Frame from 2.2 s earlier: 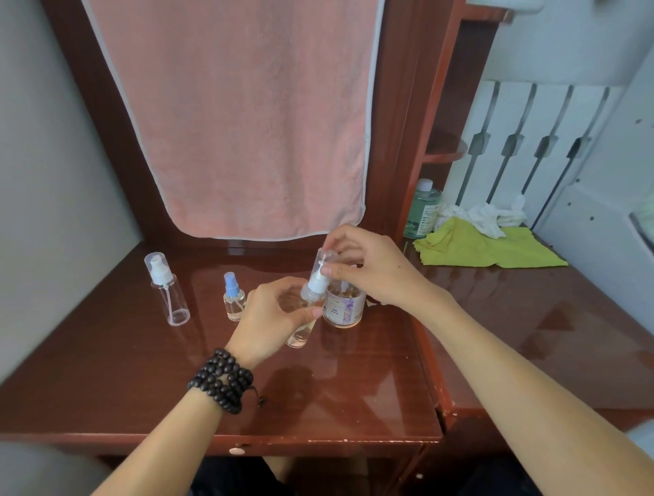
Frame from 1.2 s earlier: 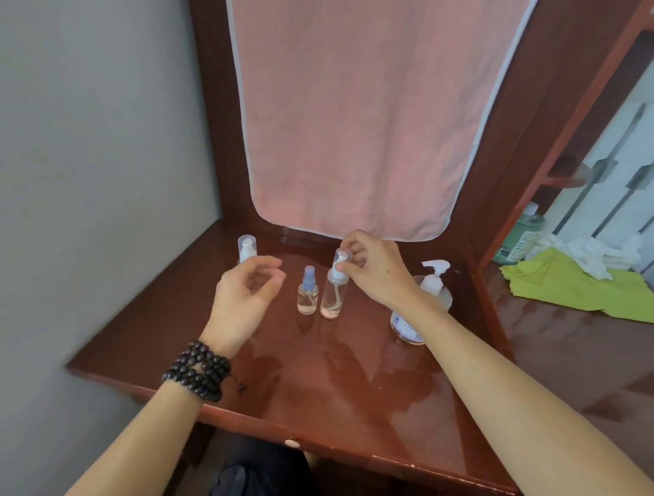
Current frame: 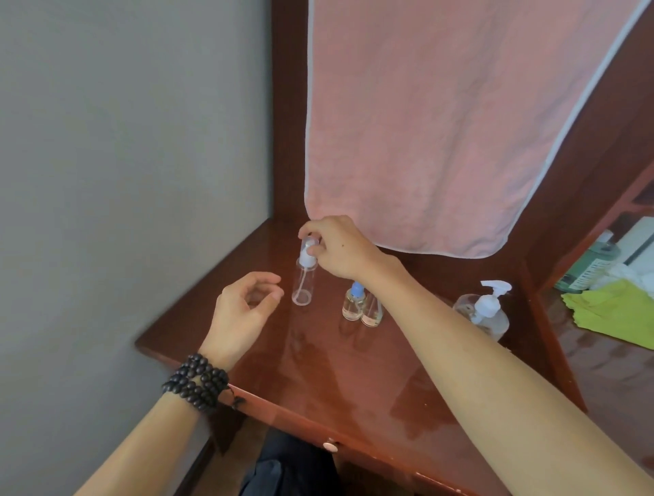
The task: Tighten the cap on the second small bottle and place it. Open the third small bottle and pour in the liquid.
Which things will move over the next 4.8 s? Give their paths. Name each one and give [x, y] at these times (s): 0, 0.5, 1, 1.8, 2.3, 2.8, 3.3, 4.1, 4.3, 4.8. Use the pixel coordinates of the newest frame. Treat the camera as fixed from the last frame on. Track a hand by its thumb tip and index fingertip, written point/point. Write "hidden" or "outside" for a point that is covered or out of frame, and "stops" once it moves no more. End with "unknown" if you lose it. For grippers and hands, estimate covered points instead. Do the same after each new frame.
small clear bottle: [304, 282] [418, 306] [449, 342] [413, 332] [399, 324] [413, 333] [441, 336] [456, 337] stops
clear plastic cap: [310, 245] [449, 263] [537, 301] [429, 384] [405, 386] [455, 385] stops
white pump head with dip tube: [308, 257] [435, 277] [479, 314] [432, 298] [416, 287] [433, 298] [489, 322] [509, 330] [508, 329] [512, 325]
left hand: [280, 293]/[282, 281] [424, 316]/[419, 290] [453, 342]/[464, 327] [419, 334]/[420, 314] [403, 323]/[404, 304] [418, 334]/[419, 314] [450, 348]/[451, 321] [458, 346]/[467, 323] stops
right hand: [316, 247]/[302, 239] [444, 266]/[437, 248] [523, 313]/[514, 296] [467, 393]/[447, 357] [407, 409]/[408, 383] [458, 395]/[462, 383] [477, 316]/[480, 317] [499, 320]/[504, 316] [503, 348]/[494, 305] [500, 334]/[494, 323]

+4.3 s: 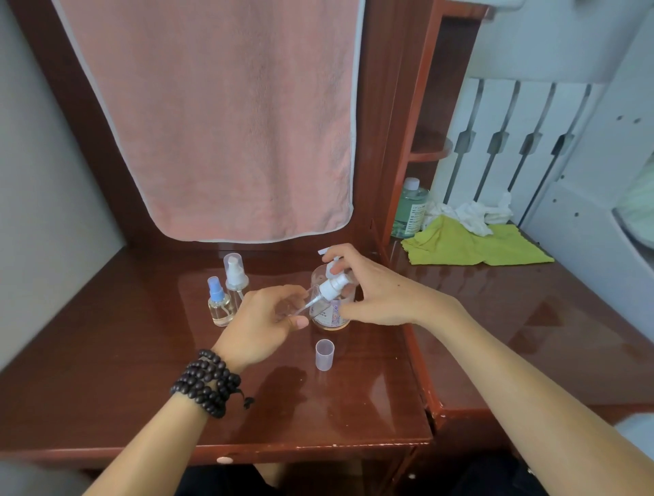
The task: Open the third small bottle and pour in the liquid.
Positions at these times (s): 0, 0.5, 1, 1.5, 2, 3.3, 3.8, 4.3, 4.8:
small clear bottle: [304, 309] [304, 308] [270, 299] [266, 296] [277, 299] [306, 262] stops
white pump head with dip tube: [332, 287] [335, 283] [377, 269] [349, 337] [352, 351] stops
left hand: [305, 317]/[308, 294] [306, 317]/[311, 294] [268, 307]/[270, 292] [267, 304]/[267, 284] [278, 308]/[277, 289] [310, 269]/[312, 242] stops
right hand: [335, 305]/[321, 270] [333, 294]/[324, 286] [371, 279]/[374, 266] [352, 346]/[345, 333] [351, 354]/[342, 332] [335, 230]/[334, 239] [335, 225]/[333, 234] [334, 227]/[330, 242] [336, 237]/[331, 246]

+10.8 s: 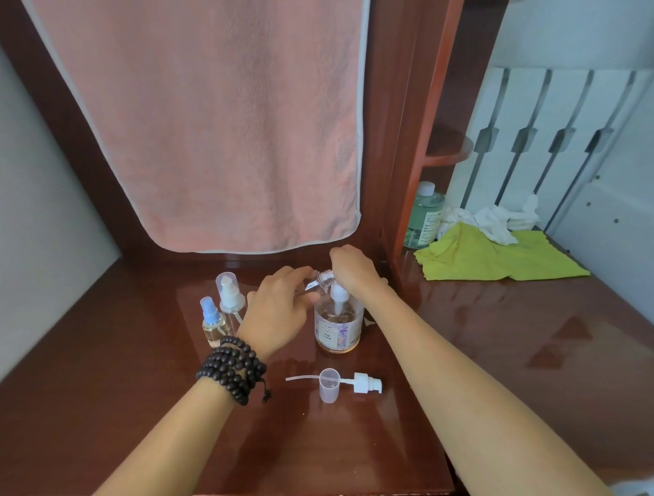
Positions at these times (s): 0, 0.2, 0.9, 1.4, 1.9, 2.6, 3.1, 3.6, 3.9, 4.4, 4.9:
right hand: [338, 257]/[332, 267] [337, 252]/[331, 266] [347, 267]/[341, 269] [348, 264]/[344, 266] [346, 264]/[341, 265] [346, 257]/[338, 266] [350, 257]/[340, 264] [373, 294]/[353, 272] [373, 298]/[351, 272] [373, 292]/[346, 277] [373, 302]/[346, 279]

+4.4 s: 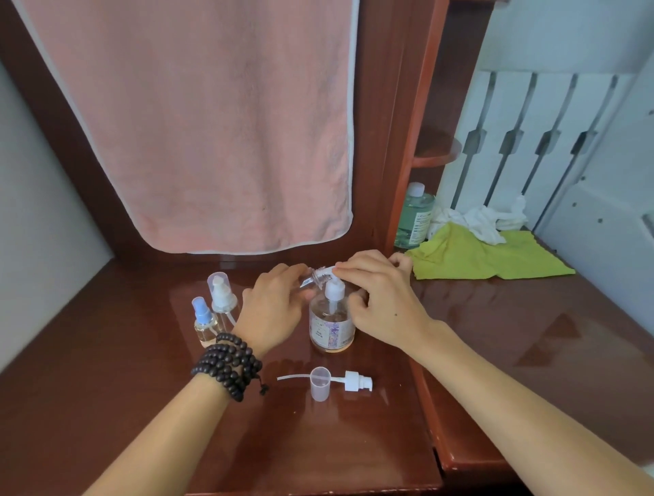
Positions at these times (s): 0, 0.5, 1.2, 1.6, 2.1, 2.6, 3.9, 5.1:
right hand: [362, 290]/[336, 276] [362, 300]/[336, 278] [358, 301]/[336, 271] [360, 301]/[336, 278] [362, 305]/[336, 278] [360, 304]/[335, 280] [360, 297]/[337, 269] [363, 296]/[339, 267]

